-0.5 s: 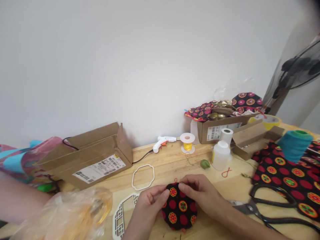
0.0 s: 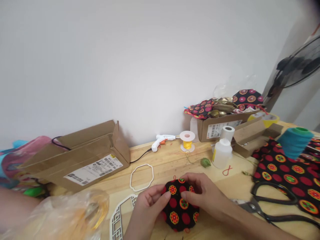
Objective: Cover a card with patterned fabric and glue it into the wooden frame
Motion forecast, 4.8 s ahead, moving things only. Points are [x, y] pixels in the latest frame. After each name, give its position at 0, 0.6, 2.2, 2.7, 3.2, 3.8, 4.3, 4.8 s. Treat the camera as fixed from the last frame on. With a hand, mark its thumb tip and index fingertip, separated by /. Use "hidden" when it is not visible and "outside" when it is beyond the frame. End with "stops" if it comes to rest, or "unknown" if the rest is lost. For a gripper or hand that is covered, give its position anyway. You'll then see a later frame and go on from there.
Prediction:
patterned fabric-covered card: [181, 205] [180, 209] [181, 217] [182, 217] [178, 213] [179, 201] [144, 178] [147, 183]
left hand: [173, 192]/[174, 187] [173, 196]/[178, 198] unknown
right hand: [181, 194]/[177, 189] [179, 200]/[173, 194] [180, 202]/[176, 196] [180, 203]/[176, 196] [181, 204]/[175, 195] [180, 184]/[177, 190] unknown

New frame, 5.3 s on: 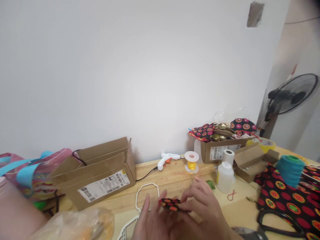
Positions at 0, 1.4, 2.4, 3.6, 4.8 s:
patterned fabric-covered card: [171, 204] outside outside stops
wooden lattice frame: [129, 231] [147, 217] [181, 205] [189, 186] [145, 201]
left hand: [152, 192]/[166, 189] outside [170, 202]/[174, 198] unknown
right hand: [182, 208]/[181, 212] outside/[141, 202] [187, 226]/[177, 187] [199, 170]/[194, 172] [223, 183]/[226, 170]

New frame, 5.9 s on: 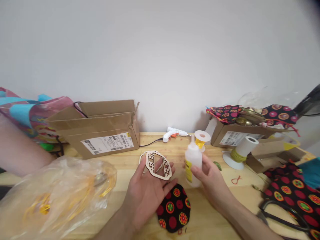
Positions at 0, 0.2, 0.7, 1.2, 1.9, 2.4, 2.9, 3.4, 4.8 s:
wooden lattice frame: [158, 165] [161, 167] [162, 169] [165, 170] [164, 171] [164, 171] [163, 172] [160, 173] [162, 174]
left hand: [150, 158]/[163, 159] [153, 159]/[165, 159] [155, 159]/[166, 162] [158, 161]/[168, 161] [158, 161]/[166, 164] [157, 161]/[166, 162] [157, 166]/[163, 164] [156, 174]/[161, 157] [160, 175]/[163, 156]
right hand: [191, 164]/[189, 155] [188, 161]/[191, 148] [181, 208]/[177, 201] [183, 209]/[185, 212] [178, 201]/[177, 208] unknown

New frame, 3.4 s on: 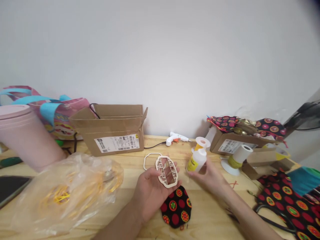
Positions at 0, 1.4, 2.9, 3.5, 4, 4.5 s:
wooden lattice frame: [166, 171] [168, 173] [166, 175] [164, 173] [178, 185] [185, 193]
glue bottle with yellow label: [197, 162] [196, 161] [206, 141] [203, 156] [220, 155] [225, 159]
left hand: [163, 172]/[167, 157] [166, 173]/[169, 157] [164, 165]/[170, 155] [158, 157]/[170, 157] [173, 167]/[188, 170] [177, 172]/[192, 175]
right hand: [191, 168]/[195, 156] [191, 228]/[181, 228] [215, 153]/[207, 138] [211, 154]/[204, 151] [223, 153]/[215, 143] [217, 159]/[217, 151]

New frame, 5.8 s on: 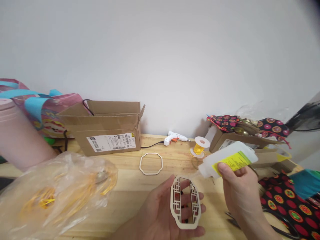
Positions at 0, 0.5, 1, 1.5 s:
right hand: [216, 162]/[217, 155] [214, 166]/[215, 160] [212, 168]/[215, 163] [210, 169]/[211, 164]

